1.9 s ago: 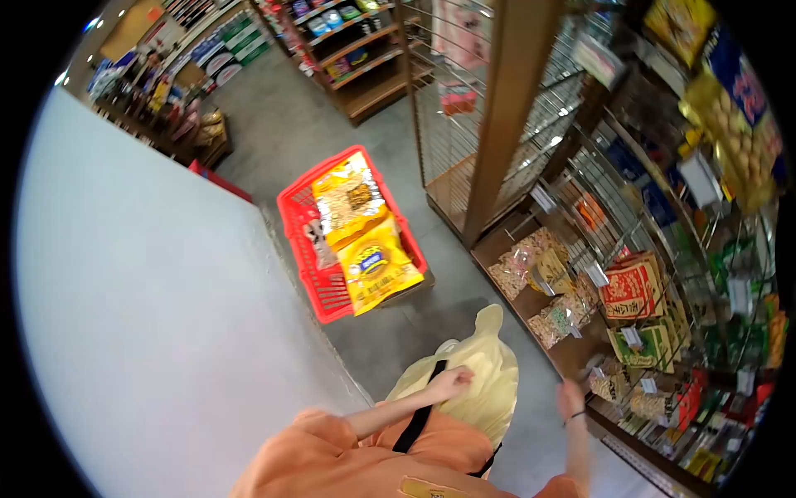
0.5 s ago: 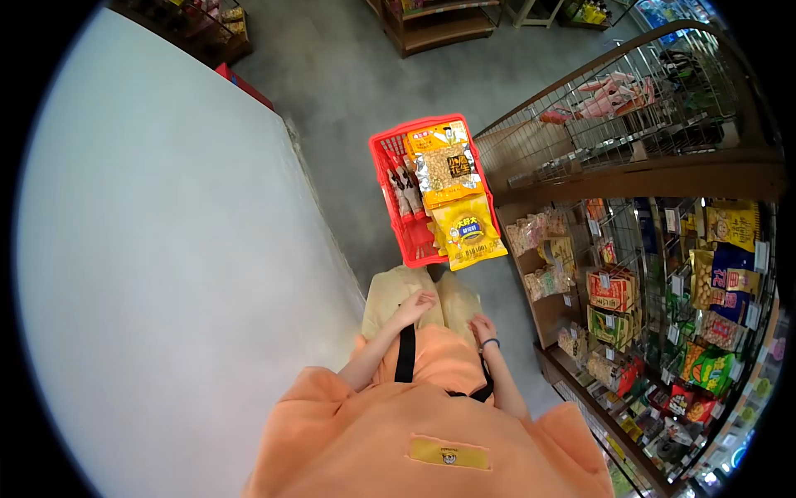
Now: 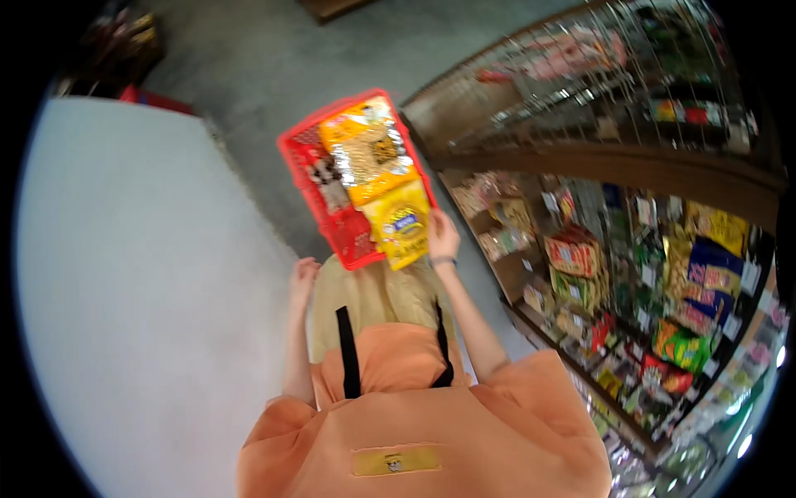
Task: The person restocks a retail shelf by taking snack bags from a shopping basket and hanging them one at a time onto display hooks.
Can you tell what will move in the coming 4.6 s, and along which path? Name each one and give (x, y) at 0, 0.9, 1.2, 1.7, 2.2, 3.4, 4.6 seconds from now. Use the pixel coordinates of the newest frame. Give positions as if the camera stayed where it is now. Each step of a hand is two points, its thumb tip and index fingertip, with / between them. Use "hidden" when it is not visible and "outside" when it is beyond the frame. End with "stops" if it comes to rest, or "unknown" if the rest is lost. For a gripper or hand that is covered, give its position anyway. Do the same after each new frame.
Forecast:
left hand: (312, 266)/(312, 260) (338, 141)/(338, 141) (335, 140)/(334, 140) (336, 182)/(331, 178) (333, 140)/(326, 142) (347, 149)/(345, 151) (331, 170)/(321, 172)
right hand: (433, 218)/(436, 211) (392, 125)/(394, 120) (390, 126)/(394, 120) (410, 154)/(409, 146) (384, 132)/(392, 119) (387, 127)/(391, 128) (359, 165)/(354, 157)

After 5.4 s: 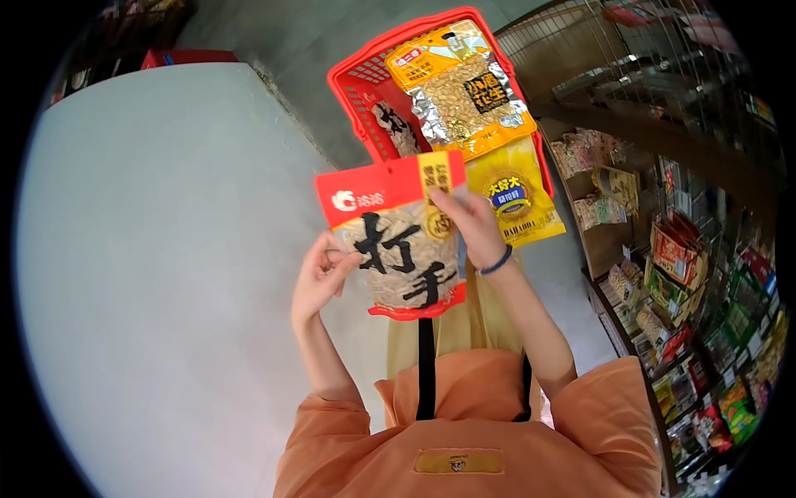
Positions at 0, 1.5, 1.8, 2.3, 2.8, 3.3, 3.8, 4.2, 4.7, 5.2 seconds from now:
red-topped sunflower seed bag: (398, 237) (648, 391) (662, 374) (659, 321) (672, 275) (660, 272) (660, 268) (661, 269) (663, 268) (676, 248)
left hand: (356, 254)/(344, 254) (650, 367)/(651, 364) (659, 344)/(659, 343) (657, 299)/(654, 295) (671, 254)/(670, 249) (675, 256)/(678, 250) (682, 247)/(684, 242) (683, 245)/(685, 241) (687, 246)/(690, 242) (697, 228)/(699, 222)
right hand: (434, 202)/(425, 189) (638, 383)/(640, 375) (654, 366)/(655, 358) (654, 311)/(653, 303) (671, 264)/(671, 260) (675, 268)/(677, 264) (679, 268)/(681, 261) (679, 269)/(681, 263) (684, 268)/(685, 260) (694, 247)/(694, 240)

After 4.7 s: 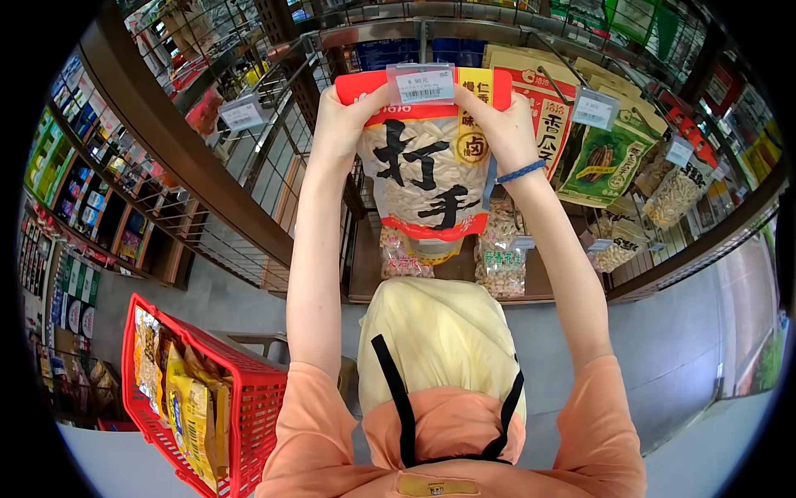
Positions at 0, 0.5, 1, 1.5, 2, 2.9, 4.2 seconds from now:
red-topped sunflower seed bag: (427, 157) (426, 123) (425, 101) (424, 114) (425, 118) (417, 110) (412, 100)
left hand: (393, 89)/(394, 83) (397, 72)/(398, 70) (408, 53)/(403, 54) (388, 70)/(392, 71) (386, 109)/(389, 108) (387, 107)/(387, 115) outside
right hand: (454, 90)/(452, 92) (445, 74)/(447, 78) (439, 55)/(457, 63) (438, 108)/(461, 100) (442, 162)/(458, 148) (441, 153)/(446, 154) (575, 446)/(571, 446)

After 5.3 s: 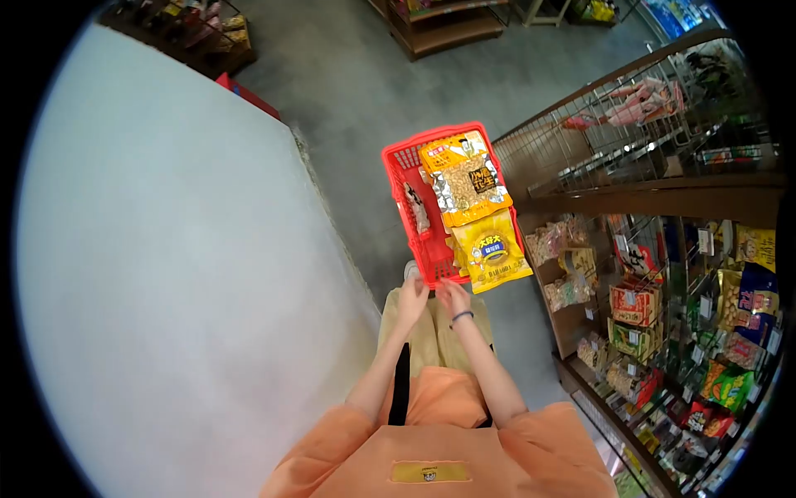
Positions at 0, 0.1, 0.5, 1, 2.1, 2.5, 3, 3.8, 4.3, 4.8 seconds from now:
red-topped sunflower seed bag: (415, 209) (415, 209) (418, 200) (417, 199) (480, 310) (533, 369) (590, 395) (600, 323) (622, 299) (615, 286)
left hand: (424, 282)/(420, 272) (425, 256)/(419, 244) (434, 214)/(409, 206) (426, 209)/(412, 202) (454, 331)/(458, 300) (521, 357)/(525, 341) (599, 377)/(595, 375) (606, 308)/(602, 307) (626, 285)/(626, 282) (629, 271)/(631, 268)
right hand: (446, 283)/(443, 279) (444, 265)/(440, 261) (432, 226)/(427, 225) (431, 224)/(426, 223) (516, 301)/(511, 289) (558, 371)/(559, 361) (594, 394)/(593, 390) (604, 323)/(602, 320) (627, 303)/(627, 299) (630, 296)/(632, 292)

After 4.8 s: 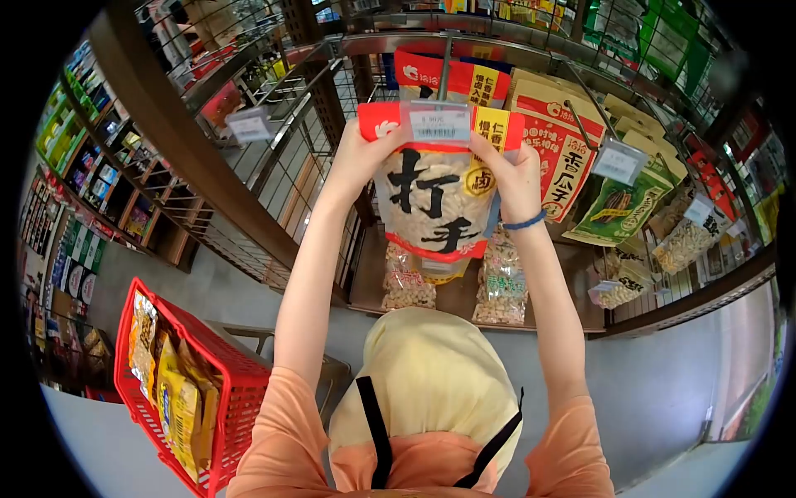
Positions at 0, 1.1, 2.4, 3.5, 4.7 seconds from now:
red-topped sunflower seed bag: (437, 184) (444, 140) (432, 136) (433, 125) (433, 125)
left hand: (405, 130)/(407, 125) (395, 109)/(404, 103) (402, 195)/(377, 172) unknown
right hand: (473, 139)/(467, 133) (464, 151)/(469, 146) (460, 199)/(464, 197) outside/(499, 484) outside

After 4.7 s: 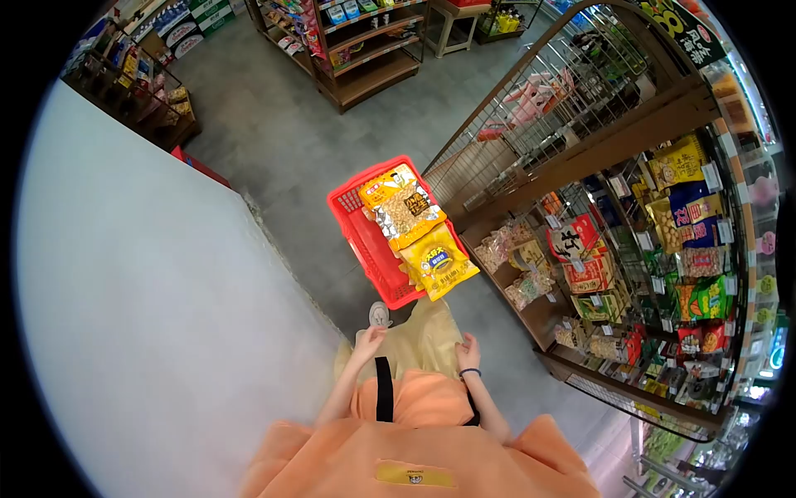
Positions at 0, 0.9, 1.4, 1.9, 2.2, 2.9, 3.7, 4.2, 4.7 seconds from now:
yellow Dahaoda snack bag: (439, 261) (437, 265) (440, 266) (453, 291) (482, 330) (562, 404) (590, 434) (621, 412) (643, 396)
left hand: (381, 336)/(382, 327) (408, 252)/(405, 256) (413, 253)/(412, 261) (440, 286)/(438, 281) (468, 325)/(471, 319) (565, 398)/(561, 394) (595, 429)/(589, 426) (631, 406)/(627, 403) (654, 392)/(650, 389)
right hand: (457, 343)/(466, 333) (441, 227)/(445, 224) (446, 231)/(451, 233) (477, 288)/(475, 287) (505, 339)/(504, 336) (566, 416)/(565, 413) (593, 442)/(592, 439) (625, 418)/(624, 414) (649, 401)/(649, 397)

